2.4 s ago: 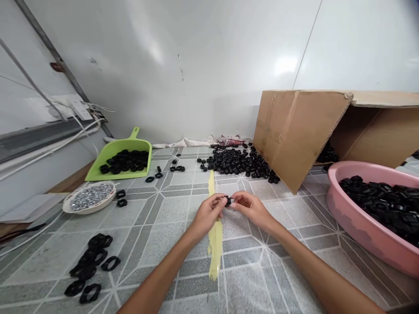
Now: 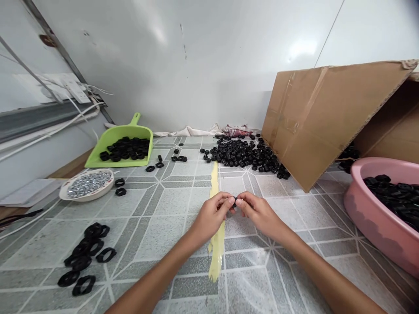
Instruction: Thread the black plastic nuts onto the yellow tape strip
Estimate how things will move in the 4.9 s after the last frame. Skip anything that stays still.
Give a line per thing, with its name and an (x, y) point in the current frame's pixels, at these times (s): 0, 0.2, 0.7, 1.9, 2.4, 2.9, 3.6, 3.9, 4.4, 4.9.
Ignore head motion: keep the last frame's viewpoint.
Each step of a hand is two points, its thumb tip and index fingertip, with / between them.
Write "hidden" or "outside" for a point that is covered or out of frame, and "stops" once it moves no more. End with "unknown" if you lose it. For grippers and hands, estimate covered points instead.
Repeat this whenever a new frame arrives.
black plastic ring nut: (106, 255) (106, 255) (106, 255) (106, 255) (106, 255) (201, 183) (226, 196) (223, 192) (225, 194) (228, 199)
left hand: (235, 199)/(236, 202) (234, 200)/(236, 201) (236, 205)/(238, 202) (242, 213)/(242, 223) (243, 218)/(240, 223) unknown
right hand: (238, 201)/(237, 208) (238, 201)/(237, 209) (239, 198)/(243, 214) outside (116, 269)/(114, 249) (194, 194)/(197, 186) (262, 174)/(258, 173) (259, 169)/(258, 169) (230, 195)/(232, 189) (231, 202)/(230, 197)

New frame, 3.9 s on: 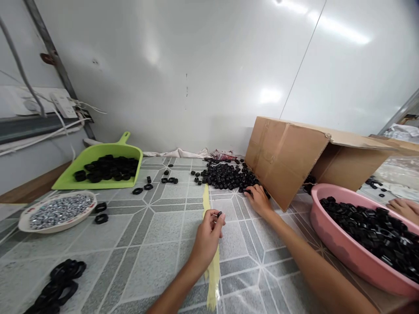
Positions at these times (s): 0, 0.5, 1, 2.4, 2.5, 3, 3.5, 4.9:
black plastic ring nut: (218, 215) (220, 217) (223, 220) (224, 222) (225, 220) (224, 219) (223, 217) (226, 223)
left hand: (223, 215)/(221, 215) (220, 212)/(224, 219) (223, 214)/(223, 222) (226, 216)/(225, 225) (225, 216)/(225, 224) (224, 215)/(225, 223) (226, 214)/(225, 222) (230, 229)/(227, 225)
right hand: (246, 192)/(245, 191) (227, 216)/(227, 211) (227, 224)/(225, 219) (227, 219)/(229, 225) (225, 224)/(228, 222) (225, 222)/(228, 229) (225, 220)/(227, 228) (230, 217)/(235, 230)

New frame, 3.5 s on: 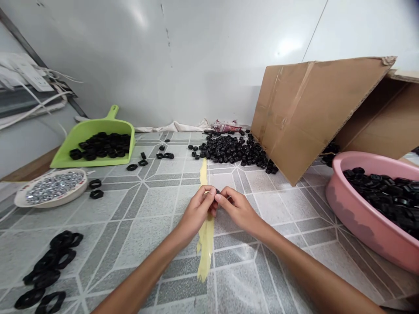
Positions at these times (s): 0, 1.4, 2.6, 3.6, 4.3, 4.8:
black plastic ring nut: (50, 303) (50, 303) (50, 303) (226, 191) (212, 190) (211, 192)
small black plastic insert: hidden hidden hidden hidden (245, 162) (209, 183)
left hand: (218, 190)/(218, 197) (223, 206)/(221, 201) (227, 211)/(218, 197) (219, 201)/(218, 189) (211, 196)/(214, 199) (206, 197)/(206, 190)

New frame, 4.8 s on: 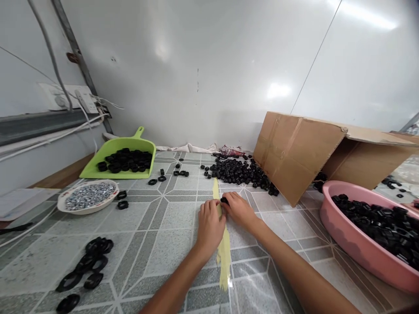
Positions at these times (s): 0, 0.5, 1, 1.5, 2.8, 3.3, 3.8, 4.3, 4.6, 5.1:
small black plastic insert: (224, 201) (232, 205) (238, 200) (236, 207) hidden hidden hidden hidden hidden hidden
left hand: (222, 213)/(222, 206) (231, 215)/(231, 210) (231, 206)/(226, 205) (235, 208)/(233, 202) (232, 203)/(235, 210) (236, 206)/(237, 211) stops
right hand: (224, 205)/(223, 203) (232, 206)/(231, 207) (236, 203)/(236, 200) (236, 209)/(229, 202) (234, 210)/(233, 206) (240, 201)/(241, 219) (237, 204)/(236, 211) (238, 203)/(238, 215) (238, 207)/(237, 212) (236, 208)/(235, 212)

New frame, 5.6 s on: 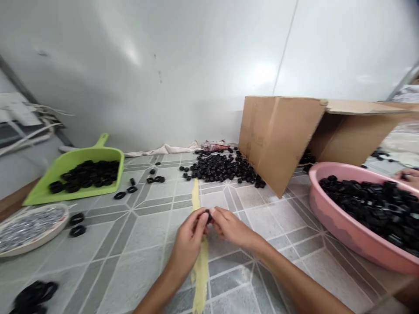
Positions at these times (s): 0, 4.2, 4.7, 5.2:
right hand: (209, 208)/(212, 225) (209, 220)/(206, 216) unknown

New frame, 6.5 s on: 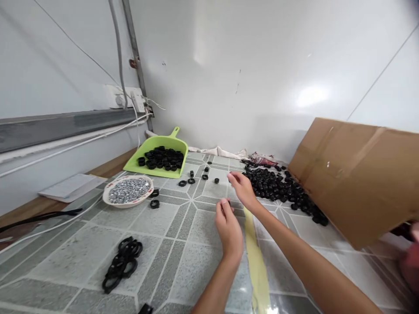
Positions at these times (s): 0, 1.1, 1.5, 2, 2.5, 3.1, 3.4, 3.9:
black plastic ring nut: (228, 202) (280, 239) (285, 242) (294, 236) (287, 232) (284, 228) (293, 243) (290, 239)
left hand: (227, 200)/(234, 202) (272, 223)/(271, 236) (277, 223)/(274, 238) (290, 235)/(286, 236) (286, 229)/(279, 231) (281, 226)/(275, 229) (292, 236)/(284, 241) (287, 233)/(283, 239)
right hand: (231, 177)/(229, 181) (285, 247)/(280, 236) (287, 250)/(283, 241) (293, 227)/(289, 237) (292, 230)/(285, 233) (293, 234)/(280, 224) (288, 228)/(291, 249) (290, 227)/(288, 246)

